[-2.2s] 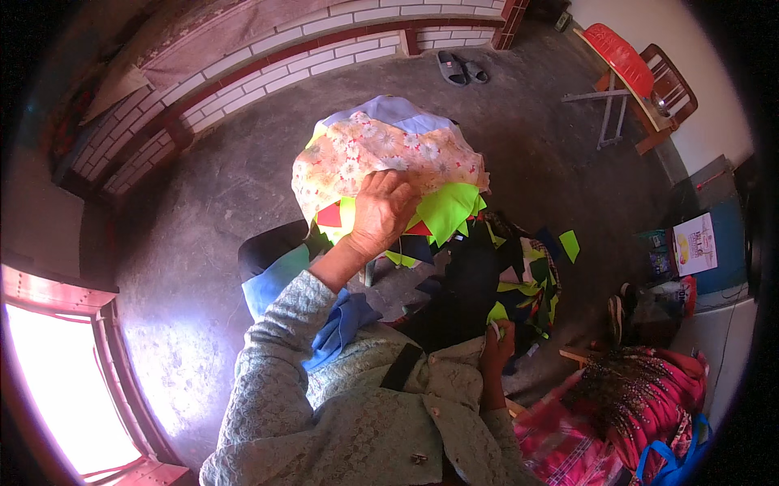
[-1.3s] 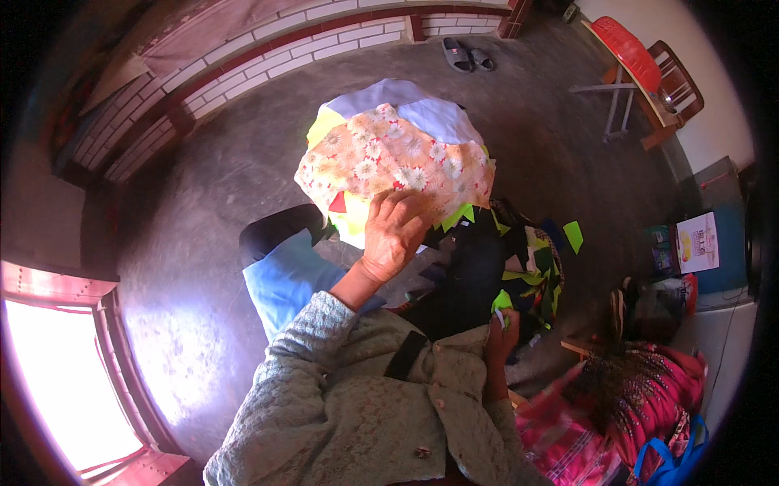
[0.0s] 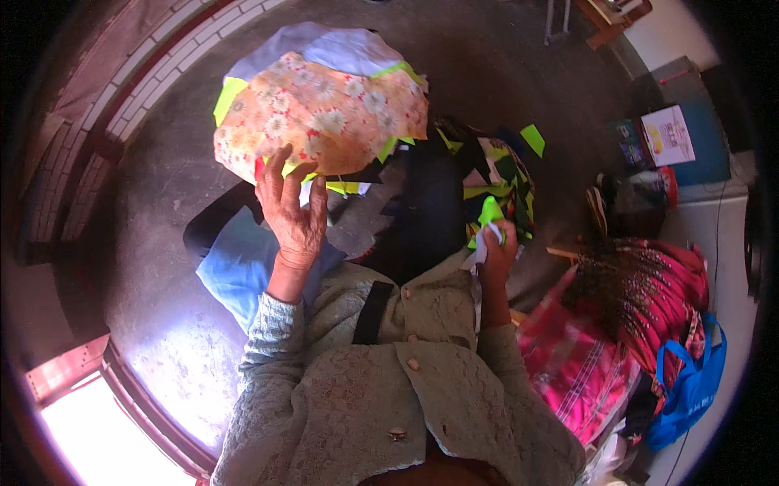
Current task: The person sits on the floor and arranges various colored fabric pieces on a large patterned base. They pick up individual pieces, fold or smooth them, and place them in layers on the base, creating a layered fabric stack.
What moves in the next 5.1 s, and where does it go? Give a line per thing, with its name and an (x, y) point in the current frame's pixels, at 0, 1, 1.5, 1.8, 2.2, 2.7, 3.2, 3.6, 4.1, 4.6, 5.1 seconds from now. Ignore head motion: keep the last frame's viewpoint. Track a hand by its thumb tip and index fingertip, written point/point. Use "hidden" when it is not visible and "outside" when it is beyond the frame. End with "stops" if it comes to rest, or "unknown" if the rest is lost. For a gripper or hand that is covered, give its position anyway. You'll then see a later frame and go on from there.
neon green fabric triangle: (489, 213) (392, 235) (377, 218) (336, 183) (256, 81) (250, 91) (260, 72) (246, 86) stops
small white fabric triangle: (487, 241) (423, 250) (426, 241) (424, 240) (422, 240) (423, 239) (423, 236) (415, 229) (411, 221) (412, 229) (418, 178)
left hand: (318, 179)/(312, 166) (382, 213)/(383, 210) (352, 203)/(354, 196) (298, 160)/(300, 153) (214, 76)/(220, 70) (223, 97)/(208, 78) (250, 105)/(241, 91) (371, 192)/(370, 174) (408, 222)/(407, 207) (406, 226)/(406, 219) (409, 179)/(406, 166)
right hand: (490, 228)/(492, 227) (425, 220)/(417, 222) (428, 214)/(416, 212) (428, 215)/(420, 220) (425, 212)/(420, 221) (426, 213)/(419, 220) (428, 212)/(419, 216) (436, 207)/(418, 206) (421, 223)/(413, 212) (429, 235)/(416, 212) (444, 226)/(449, 208)

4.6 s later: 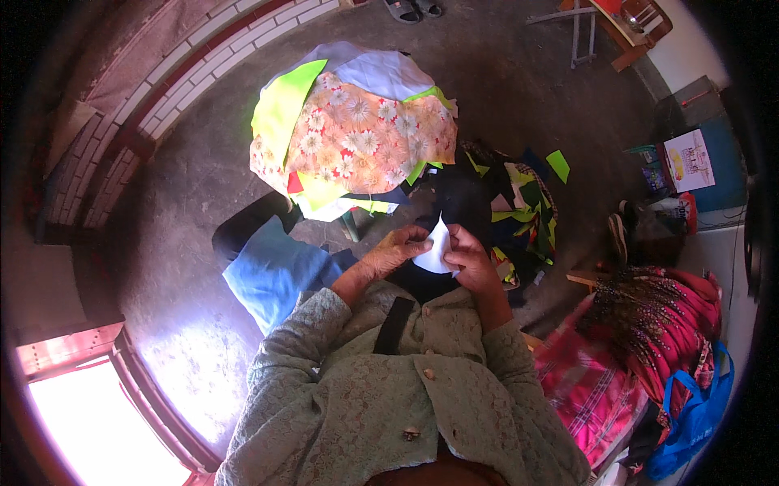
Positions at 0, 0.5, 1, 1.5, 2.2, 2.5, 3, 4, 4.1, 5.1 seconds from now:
small white fabric triangle: (436, 249) (445, 201) (422, 90) (428, 102) (438, 105) stops
black fabric scrap: hidden hidden hidden (493, 187) (493, 187) (493, 187) (495, 203) (488, 213) (490, 213) (499, 201)
left hand: (430, 245)/(430, 239) (436, 201)/(433, 188) (403, 75)/(405, 58) (408, 104)/(412, 83) (410, 106)/(414, 85) (413, 108)/(415, 86) (414, 108)/(417, 86) (409, 104)/(411, 85) stops
right hand: (451, 255)/(440, 232) (467, 248)/(472, 231) (464, 252)/(465, 243) (466, 252)/(466, 246) (494, 232)/(498, 226) (506, 207)/(519, 202) (488, 224)/(498, 226) (470, 249)/(471, 236) (475, 246)/(476, 233) (511, 232)/(515, 241)

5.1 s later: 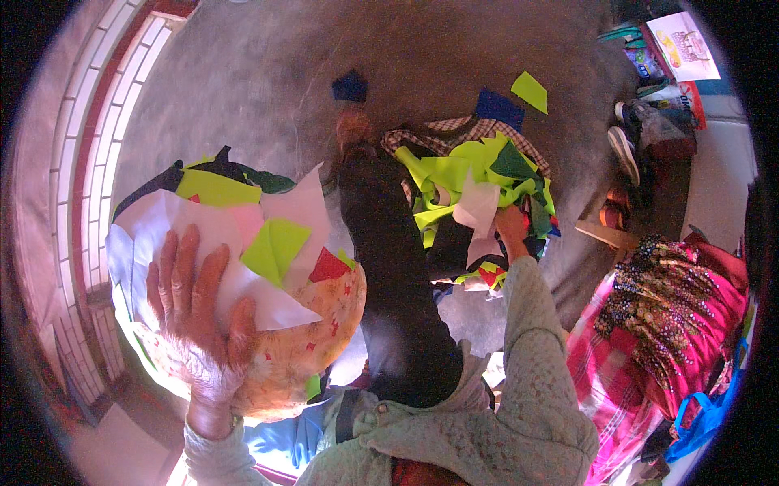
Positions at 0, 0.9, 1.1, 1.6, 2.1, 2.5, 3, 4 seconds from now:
large white fabric piece: (477, 207) (497, 192) (508, 188) (540, 177) (485, 210) (489, 209) (545, 238) (428, 392)
left hand: (237, 295)/(214, 253) (238, 274)/(219, 236) (242, 269)/(224, 233) (239, 260)/(222, 225) (237, 269)/(217, 235) (238, 266)/(219, 230) (242, 249)/(221, 214) (426, 419)/(435, 386)
right hand: (496, 207)/(504, 213) (524, 189)/(530, 192) (539, 188)/(540, 189) (553, 196)/(546, 185) (485, 240)/(493, 227) (502, 220)/(507, 212) (550, 237)/(553, 216) (474, 374)/(481, 347)

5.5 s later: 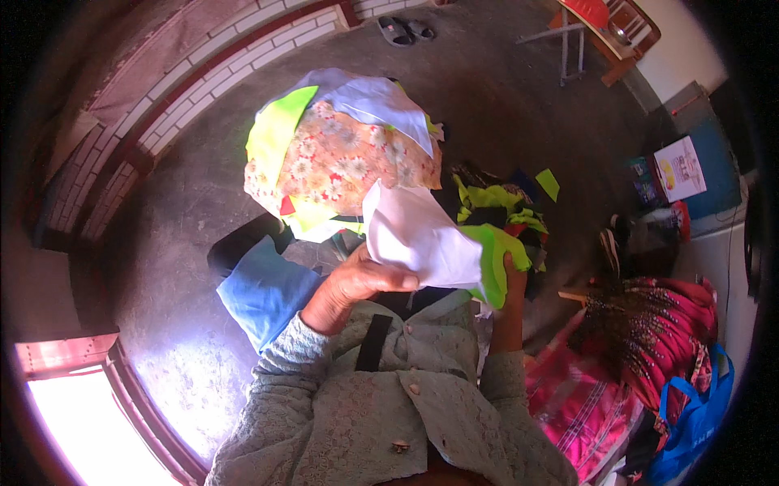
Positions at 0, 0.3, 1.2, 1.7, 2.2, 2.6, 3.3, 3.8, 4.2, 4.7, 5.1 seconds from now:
large white fabric piece: (420, 237) (455, 190) (361, 136) (364, 132) (362, 134) (363, 136) (359, 133) (363, 137) (360, 135) (357, 116) (356, 120)
neon green fabric triangle: (489, 258) (463, 285) (430, 265) stops
left hand: (411, 283)/(423, 233) (457, 240)/(455, 205) (284, 110)/(280, 115) (306, 61)/(304, 55) (273, 101)/(272, 95) (262, 84)/(267, 87) (300, 48)/(303, 44) (250, 85)/(240, 79) (327, 113)/(321, 93) (389, 180)/(395, 150) (395, 191)/(398, 177)
right hand: (504, 254)/(503, 244) (484, 252)/(481, 241) (466, 257)/(469, 245) stops

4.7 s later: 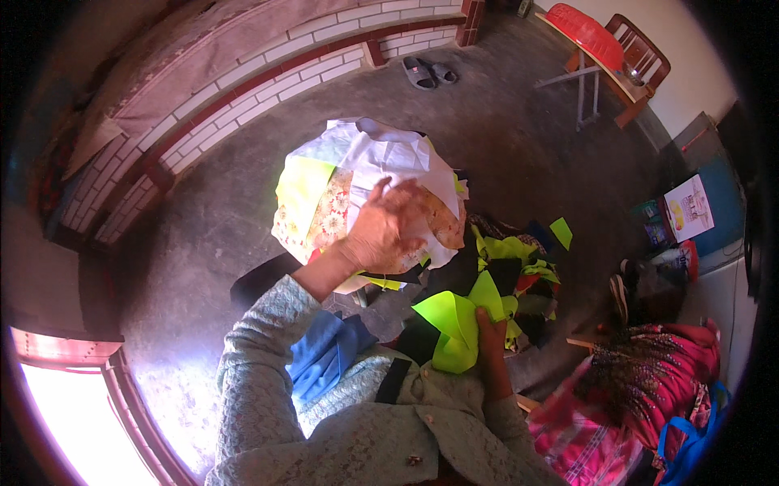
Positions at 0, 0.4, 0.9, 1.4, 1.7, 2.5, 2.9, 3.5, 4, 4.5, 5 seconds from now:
large white fabric piece: (387, 170) (386, 174) (389, 180) (388, 181) (387, 184) (387, 182) (396, 196) stops
neon green fabric triangle: (443, 313) (444, 313) (444, 312) (444, 312) (442, 312) (444, 312) (444, 310) (464, 325) (459, 237) (378, 152) (393, 148)
left hand: (415, 238)/(423, 209) (420, 248)/(423, 234) (425, 256)/(427, 249) (417, 275)/(421, 263) (410, 277)/(413, 267) (436, 206)/(439, 168) (441, 239)/(444, 208) (450, 307)/(464, 298) (443, 192)/(445, 194) (363, 144)/(356, 127) (376, 147)/(371, 122)

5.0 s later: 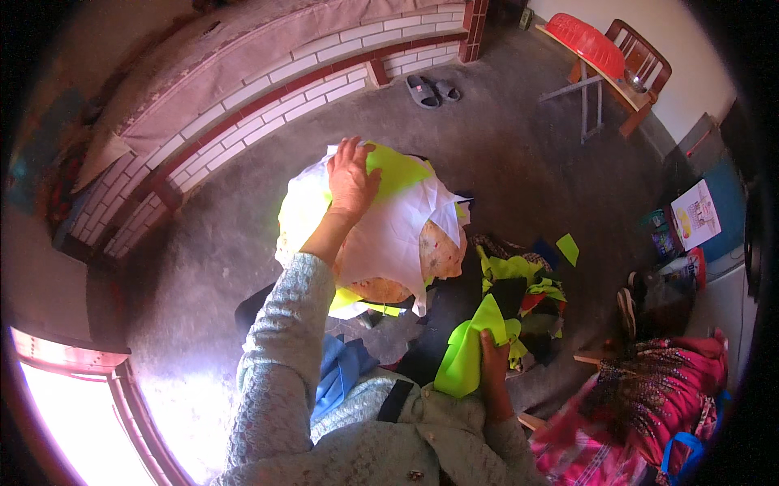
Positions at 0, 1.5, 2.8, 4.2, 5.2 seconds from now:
large rounded neon green fabric piece: (460, 362) (484, 332) (348, 249) (333, 247) (326, 244)
neon green fabric scrap: (489, 317) (448, 378) (468, 345) stops
left hand: (376, 172)/(370, 148) (456, 343)/(449, 334) (304, 255)/(308, 236) (346, 235)/(326, 209) (458, 327)/(457, 327)
right hand: (485, 333)/(486, 326) (449, 358)/(461, 339) (482, 332)/(482, 324) (481, 332)/(487, 323) (462, 343)/(467, 330)

